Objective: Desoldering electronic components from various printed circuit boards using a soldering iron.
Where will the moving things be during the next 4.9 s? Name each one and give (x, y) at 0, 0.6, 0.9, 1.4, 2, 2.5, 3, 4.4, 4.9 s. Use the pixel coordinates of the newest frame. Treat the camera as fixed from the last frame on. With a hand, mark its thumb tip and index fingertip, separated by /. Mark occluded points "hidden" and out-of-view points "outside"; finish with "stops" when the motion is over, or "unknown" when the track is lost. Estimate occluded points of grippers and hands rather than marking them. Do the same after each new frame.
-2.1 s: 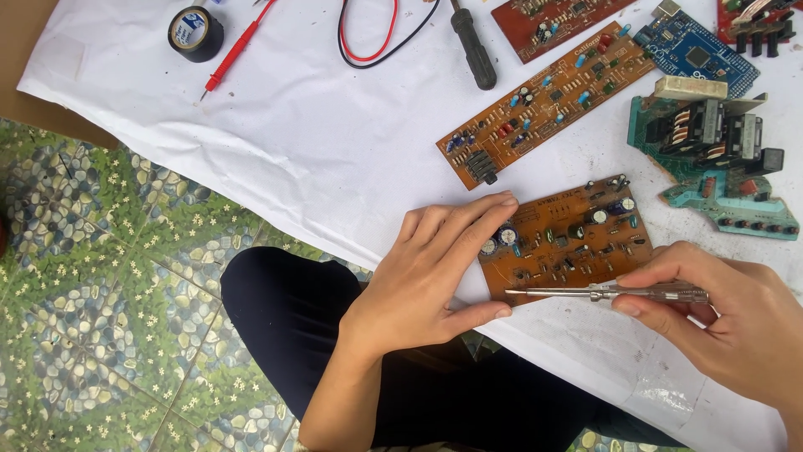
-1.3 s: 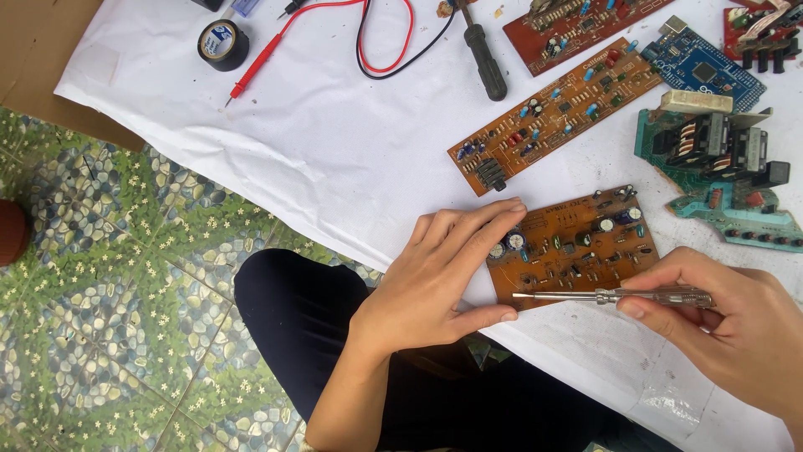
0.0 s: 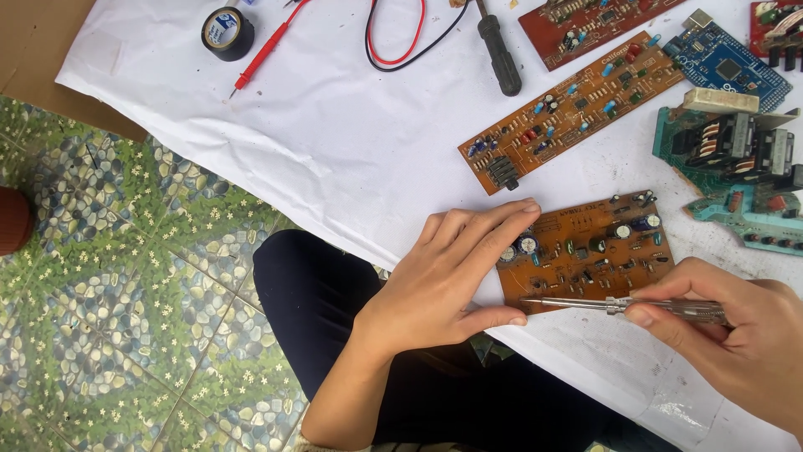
clear-handled tester screwdriver: (624, 306) (685, 333) (636, 350) (593, 374) (544, 351) (530, 341) (528, 344) (609, 393) (664, 385)
left hand: (532, 329)/(528, 209) (526, 328)/(527, 209) (513, 328)/(527, 212) (524, 324)/(523, 209) (515, 289)/(525, 205) (514, 292)/(528, 210) (517, 285)/(522, 215) unknown
right hand: (642, 319)/(653, 315) (687, 351)/(723, 320) (658, 359)/(613, 330) (558, 360)/(543, 338) (522, 369)/(535, 355) (511, 359)/(524, 351) (511, 350)/(526, 357) (539, 357)/(531, 371) (605, 342)/(589, 351)

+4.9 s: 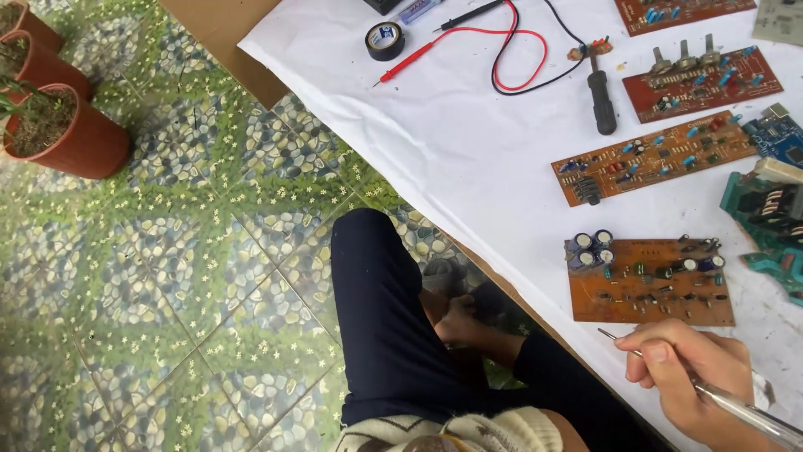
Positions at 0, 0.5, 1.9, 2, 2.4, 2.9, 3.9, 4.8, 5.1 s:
clear-handled tester screwdriver: (693, 383) (705, 375) (598, 359) (605, 364) (620, 376) (624, 374) (630, 373) (711, 375) (786, 366)
right hand: (646, 340)/(628, 349) (651, 325)/(649, 343) (584, 361)/(584, 353) (587, 364)/(589, 353) (596, 362)/(594, 357) (601, 364)/(595, 353) (612, 362)/(603, 360) (684, 341)/(682, 347) (762, 369)/(770, 339)

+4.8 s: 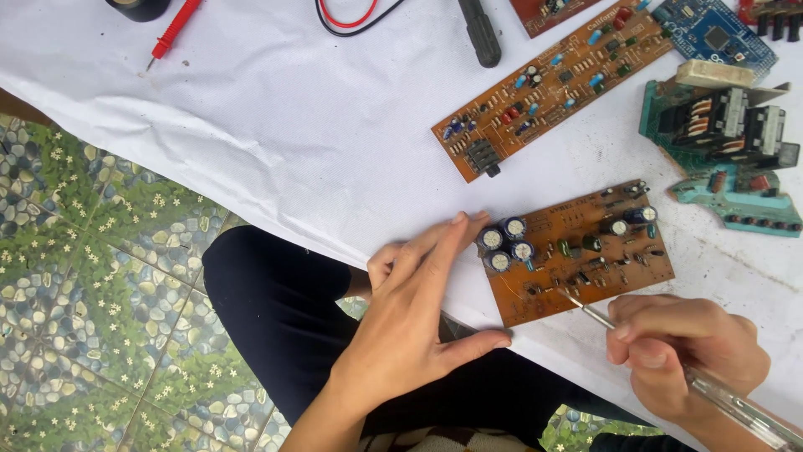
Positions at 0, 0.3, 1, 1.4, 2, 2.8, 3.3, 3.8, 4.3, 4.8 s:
clear-handled tester screwdriver: (678, 372) (761, 336) (646, 316) (634, 286) (630, 281) (659, 311) (622, 311) (615, 314) (613, 322) (606, 315)
left hand: (516, 345)/(462, 219) (525, 360)/(458, 213) (536, 361)/(464, 226) (537, 358)/(472, 219) (542, 383)/(470, 225) (518, 367)/(452, 224) (514, 365)/(455, 225) (514, 370)/(456, 224) stops
right hand: (642, 337)/(639, 330) (733, 346)/(737, 301) (598, 309)/(591, 313) (601, 284)/(595, 279) (593, 291)/(592, 285) (680, 331)/(667, 298) (638, 323)/(631, 300) (626, 315)/(628, 310) (629, 334)/(621, 314) (621, 322)/(618, 307)

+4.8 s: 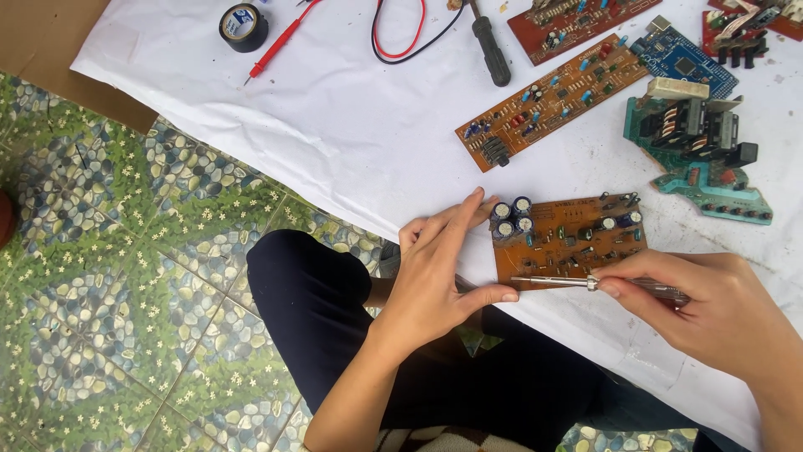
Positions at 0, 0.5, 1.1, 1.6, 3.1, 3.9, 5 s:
clear-handled tester screwdriver: (601, 285) (604, 284) (600, 297) (601, 298) (593, 312) (593, 313) (597, 307)
left hand: (523, 311)/(477, 191) (521, 309)/(478, 191) (516, 296)/(477, 188) (515, 294)/(476, 189) (517, 298)/(482, 197) (520, 299)/(484, 198) (529, 312)/(487, 195)
right hand: (614, 291)/(611, 278) (619, 298)/(613, 274) (616, 309)/(606, 285) (614, 312)/(608, 288) (603, 323)/(607, 313) (600, 326)/(599, 309) (607, 316)/(609, 313)

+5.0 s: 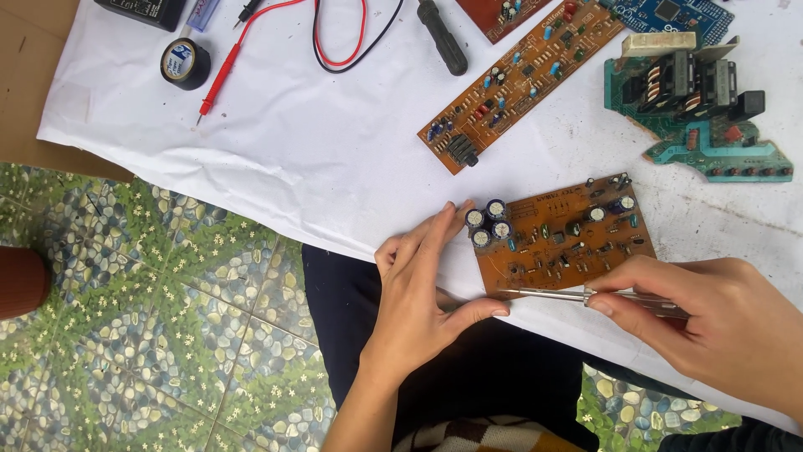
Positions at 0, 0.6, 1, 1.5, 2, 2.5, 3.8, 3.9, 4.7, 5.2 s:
right hand: (608, 308)/(610, 304) (609, 309)/(598, 292) (608, 307)/(587, 291) (608, 300)/(594, 284) (612, 298)/(598, 281) (609, 304)/(594, 286) (615, 304)/(603, 290) stops

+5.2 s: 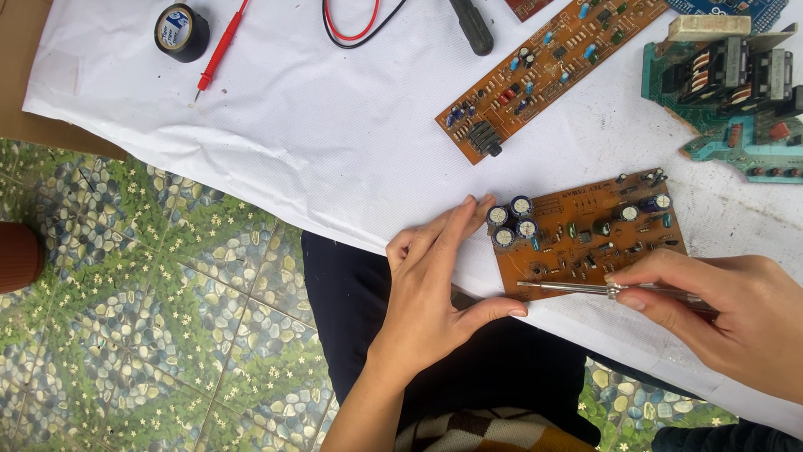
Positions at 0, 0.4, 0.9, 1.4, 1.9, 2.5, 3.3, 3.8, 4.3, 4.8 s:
clear-handled tester screwdriver: (617, 291) (617, 291) (617, 293) (623, 306) (619, 292) (623, 299) (616, 308) (632, 335) (615, 354) (618, 359)
left hand: (533, 323)/(469, 199) (533, 324)/(470, 200) (531, 323)/(469, 202) (530, 323)/(470, 201) (531, 322)/(470, 204) (531, 326)/(469, 205) (530, 328)/(471, 205) (524, 329)/(464, 204) (519, 304)/(462, 201) (513, 299)/(465, 202)
right hand: (636, 306)/(624, 288) (635, 305)/(624, 289) (640, 310)/(623, 286) (637, 322)/(622, 300) (637, 304)/(626, 285) (644, 311)/(626, 292) (636, 324)/(624, 302) (641, 347)/(641, 326) (613, 366)/(633, 361) (615, 356)/(638, 362)

